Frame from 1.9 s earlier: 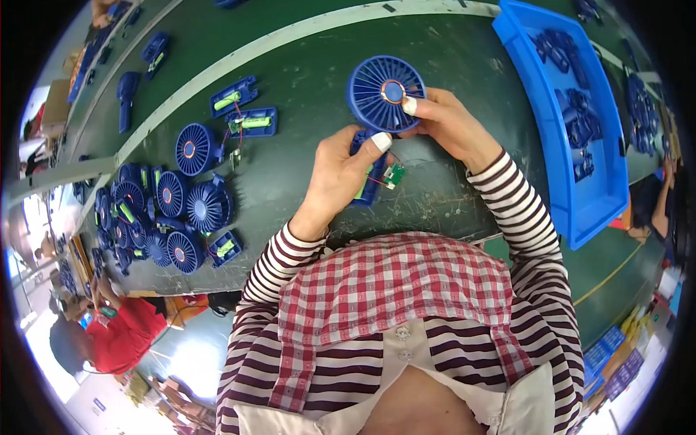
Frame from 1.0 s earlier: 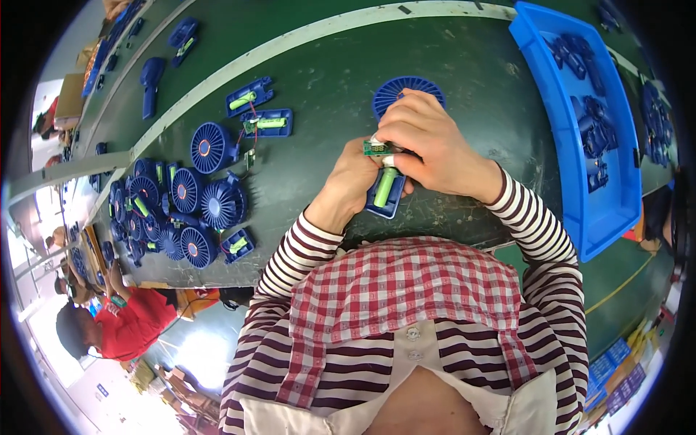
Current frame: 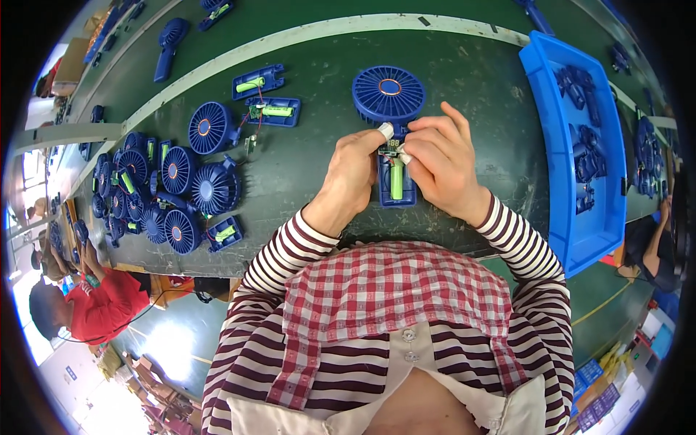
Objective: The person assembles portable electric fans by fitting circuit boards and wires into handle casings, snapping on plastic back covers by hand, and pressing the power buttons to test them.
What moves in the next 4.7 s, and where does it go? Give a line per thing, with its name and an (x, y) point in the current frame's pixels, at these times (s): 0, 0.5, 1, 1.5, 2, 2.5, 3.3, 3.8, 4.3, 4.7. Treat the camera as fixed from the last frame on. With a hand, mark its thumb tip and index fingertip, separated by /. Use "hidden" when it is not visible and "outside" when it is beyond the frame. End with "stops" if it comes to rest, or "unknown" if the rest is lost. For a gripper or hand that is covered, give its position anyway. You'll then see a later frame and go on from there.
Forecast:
blue handheld fan: (390, 116) (392, 119) (392, 121) (393, 125) (388, 126) (390, 131) (368, 109) (364, 122) (365, 116) (361, 123)
left hand: (382, 127)/(392, 138) (375, 125)/(400, 129) (380, 126)/(399, 131) (383, 132)/(400, 142) (392, 151)/(399, 156) (391, 153)/(398, 159) (384, 129)/(388, 119) (377, 146)/(378, 136) (370, 132)/(381, 130) (365, 138)/(375, 136)
right hand: (415, 152)/(413, 147) (419, 137)/(418, 131) (420, 142)/(416, 136) (425, 156)/(413, 149) (413, 162)/(408, 155) (413, 162)/(414, 160) (403, 145)/(411, 112) (382, 142)/(387, 117) (492, 78)/(496, 70) (564, 92)/(565, 81)

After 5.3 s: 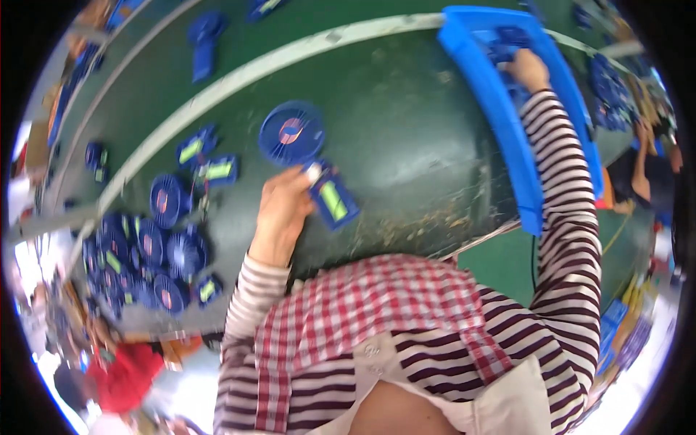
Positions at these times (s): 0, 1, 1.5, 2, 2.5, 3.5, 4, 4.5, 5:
blue handheld fan: (306, 156) (323, 152) (320, 149) (322, 150) (311, 143) (292, 144) (316, 157) stops
blue plastic handle cover: hidden (369, 165) (344, 181) (348, 180) (343, 180) (331, 182) (339, 190) stops
left hand: (311, 171)/(322, 168) (331, 164)/(339, 165) (307, 148)/(336, 156) (330, 155)/(343, 158) (322, 154)/(332, 154) (301, 159)/(318, 141) (327, 165)/(335, 168) (308, 152)/(332, 160) (328, 158)/(340, 163)
right hand: (501, 68)/(514, 66) (379, 186)/(377, 133) (357, 200)/(352, 157) (354, 199)/(353, 157) (343, 183)/(357, 165) (331, 196)/(341, 190) (337, 210)/(343, 163) (342, 201)/(344, 158) (339, 197)/(344, 160)

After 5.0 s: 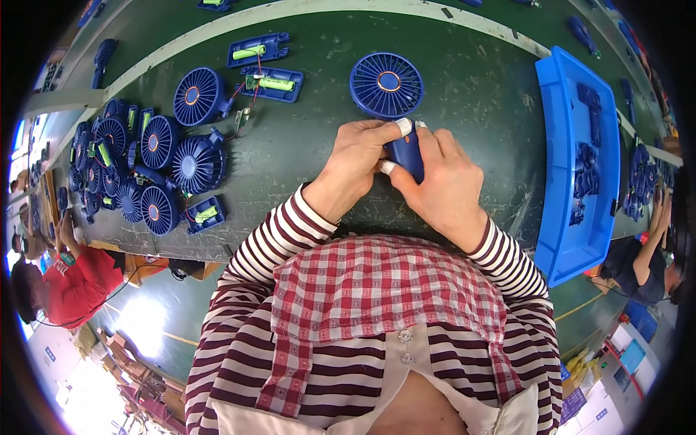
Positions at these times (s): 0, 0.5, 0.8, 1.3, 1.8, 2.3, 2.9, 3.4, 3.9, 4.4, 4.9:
blue plastic handle cover: (406, 153) (400, 158) (398, 159) (396, 158) (401, 165) (402, 165) (405, 160) (406, 159) (410, 153) (411, 156) (419, 161)
left hand: (403, 120)/(407, 130) (389, 118)/(395, 124) (391, 118)/(393, 126) (391, 117)/(395, 124) (397, 130)/(399, 131) (397, 130)/(401, 130) (399, 125)/(407, 117) (408, 147)/(410, 119) (405, 130)/(416, 119) (414, 151)/(417, 117) (409, 147)/(414, 127)
right hand: (400, 163)/(422, 129) (402, 157)/(395, 172) (404, 155)/(392, 171) (383, 193)/(418, 142) (395, 161)/(383, 162) (391, 167)/(383, 164) (388, 167)/(392, 156) (392, 169)/(398, 153) (395, 165)/(402, 151) (393, 167)/(403, 138) (405, 163)/(406, 150)

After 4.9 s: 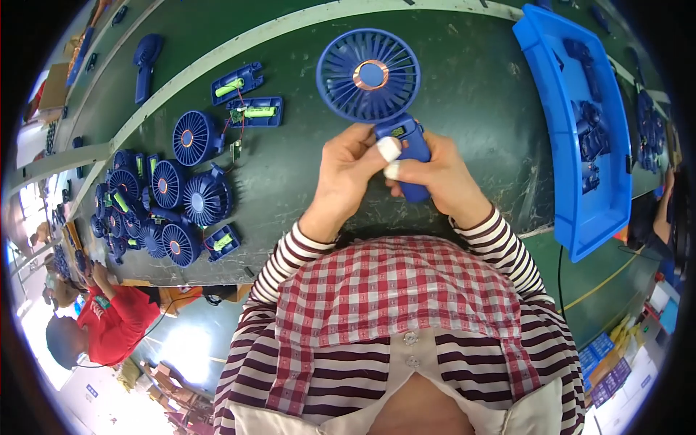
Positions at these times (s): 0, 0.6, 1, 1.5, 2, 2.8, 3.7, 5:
blue handheld fan: (382, 110) (387, 104) (383, 105) (373, 118) (375, 120) (406, 147) (364, 137) (362, 134)
blue plastic handle cover: (407, 158) (416, 160) (406, 157) (409, 152) (407, 151) (417, 213) (374, 201) (377, 195)
left hand: (393, 146)/(396, 124) (410, 153)/(410, 113) (386, 123)/(401, 118) (381, 136)/(398, 125) (382, 140)/(394, 123) (406, 181)/(412, 166) (381, 180)/(382, 147) (377, 179)/(376, 139)
right hand: (392, 163)/(393, 149) (417, 153)/(386, 149) (392, 161)/(387, 155) (382, 163)/(395, 151) (376, 160)/(389, 143) (396, 89)/(396, 81) (373, 98)/(375, 89) (352, 169)/(374, 152)

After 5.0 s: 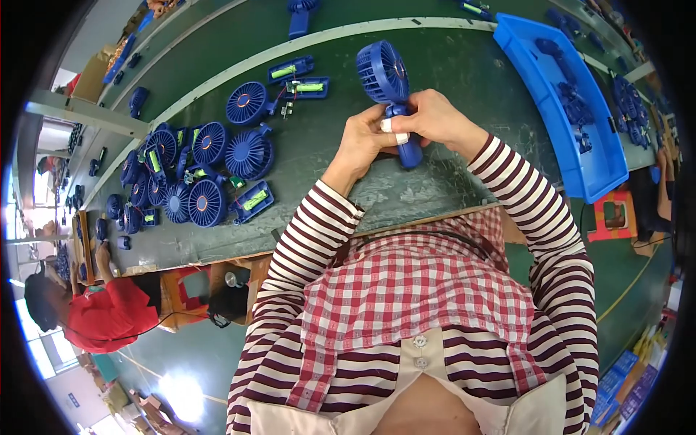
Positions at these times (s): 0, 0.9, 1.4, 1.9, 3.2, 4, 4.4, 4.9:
blue handheld fan: (393, 100) (481, 132) (435, 91) (414, 95) (420, 100) (423, 105) stops
blue plastic handle cover: (409, 141) (469, 171) (445, 125) (467, 101) (486, 93) stops
left hand: (406, 134)/(403, 108) (483, 170)/(474, 140) (443, 112)/(440, 104) (416, 103)/(429, 107) (432, 131)/(433, 121) (431, 134)/(433, 123) (422, 117)/(425, 121) (418, 115)/(424, 122)
right hand: (387, 123)/(402, 122) (511, 63)/(487, 77) (457, 106)/(468, 92) (470, 115)/(479, 96) (444, 121)/(437, 111) (444, 126)/(437, 116) (440, 125)/(438, 117) (437, 122)/(436, 117)

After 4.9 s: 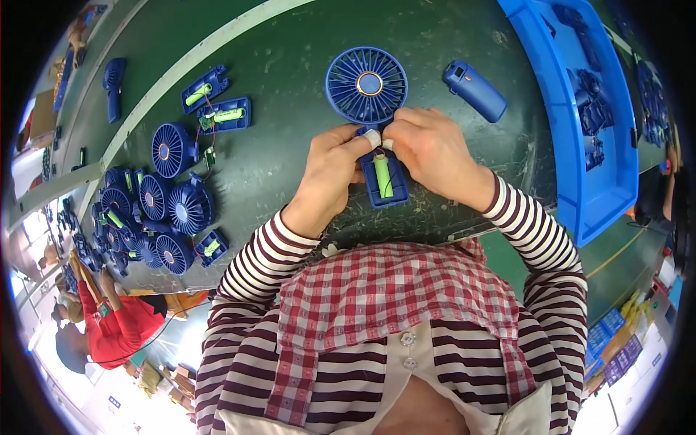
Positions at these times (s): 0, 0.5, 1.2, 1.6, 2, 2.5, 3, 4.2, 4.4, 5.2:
blue handheld fan: (372, 117) (369, 115) (385, 115) (388, 112) (389, 112) (389, 111) (388, 111) (379, 107) (378, 107) (370, 51)
blue plastic handle cover: (475, 91) (471, 91) (474, 97) (475, 99) (427, 157) (410, 156) (409, 157) (413, 153) (411, 155) (392, 105)
left hand: (372, 133)/(382, 137) (372, 130)/(386, 130) (389, 129)/(402, 130) (392, 124)/(403, 130) (372, 103)/(403, 118) (371, 103)/(403, 117) (398, 114)/(410, 129) (390, 117)/(410, 113) (389, 118)/(406, 114) (374, 63)/(388, 56)
right hand: (398, 141)/(396, 136) (476, 115)/(487, 81) (473, 118)/(492, 87) (473, 119)/(492, 86) (438, 184)/(447, 133) (421, 181)/(427, 135) (417, 181)/(424, 136) (394, 165)/(401, 155) (391, 163)/(396, 156) (391, 119)/(373, 116)

